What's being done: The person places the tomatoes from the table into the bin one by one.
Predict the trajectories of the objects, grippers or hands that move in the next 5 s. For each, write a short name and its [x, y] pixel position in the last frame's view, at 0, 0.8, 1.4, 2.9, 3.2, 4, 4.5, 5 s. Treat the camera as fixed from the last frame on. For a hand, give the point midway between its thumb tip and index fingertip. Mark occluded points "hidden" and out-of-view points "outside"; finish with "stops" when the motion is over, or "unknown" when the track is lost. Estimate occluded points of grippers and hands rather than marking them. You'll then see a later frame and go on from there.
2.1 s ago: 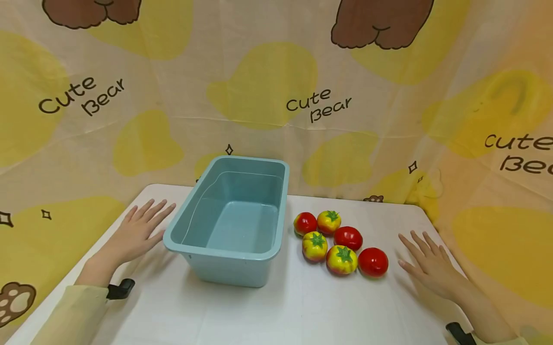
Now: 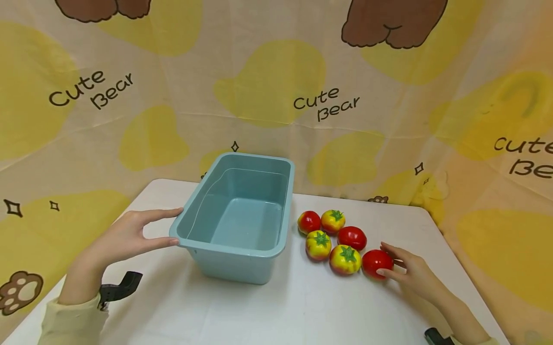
red tomato: [378, 264] [377, 264] [380, 258] [362, 224] [356, 215] [328, 197] [312, 192] [299, 188]
right hand: [377, 260] [376, 262] [378, 256] [361, 222] [355, 213] [328, 193] [311, 189] [297, 183]

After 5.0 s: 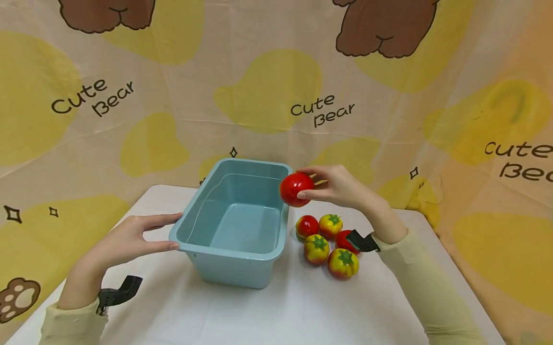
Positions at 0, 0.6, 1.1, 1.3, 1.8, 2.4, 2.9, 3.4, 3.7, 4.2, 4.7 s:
red tomato: [296, 190] [272, 188] [258, 194] [253, 193] [261, 251] stops
right hand: [295, 186] [271, 184] [255, 188] [251, 188] [254, 187] [277, 193] [293, 199] [309, 207] [320, 212] [334, 220] [343, 231]

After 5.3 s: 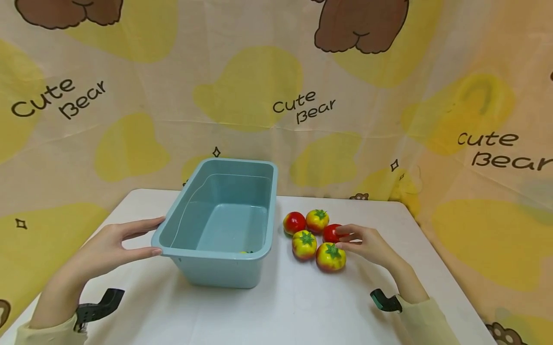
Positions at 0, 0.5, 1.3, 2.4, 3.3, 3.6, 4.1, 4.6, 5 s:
yellow-red tomato with green stem: [331, 257] [331, 257] [331, 257] [331, 258] [336, 258] [336, 253] [332, 244] [327, 236] [324, 232]
right hand: [333, 239] [335, 247] [332, 256] [331, 258] [336, 257] [337, 254] [332, 245] [327, 237] [324, 233]

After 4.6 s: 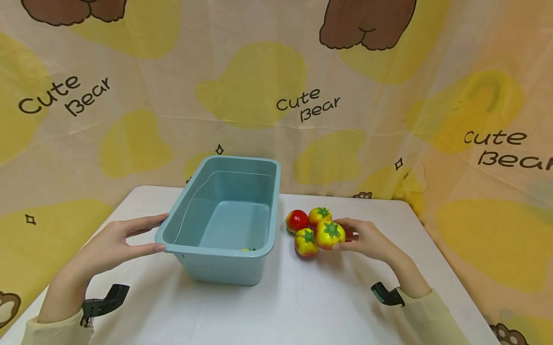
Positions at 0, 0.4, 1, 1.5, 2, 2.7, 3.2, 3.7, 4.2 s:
yellow-red tomato with green stem: [330, 235] [327, 231] [324, 223] [319, 218] [312, 212] [301, 205] [292, 198] [283, 192] [268, 191]
right hand: [330, 236] [327, 231] [322, 223] [318, 218] [310, 211] [300, 203] [291, 197] [281, 191] [269, 189]

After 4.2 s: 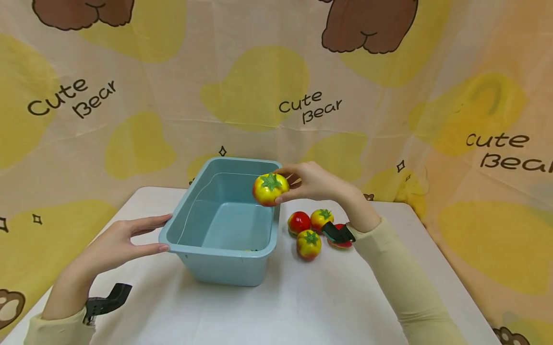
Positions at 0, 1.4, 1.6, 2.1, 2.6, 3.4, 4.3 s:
yellow-red tomato with green stem: [270, 190] [242, 189] [250, 208] stops
right hand: [271, 189] [246, 182] [247, 182] [261, 190] [271, 197] [288, 210] [306, 220]

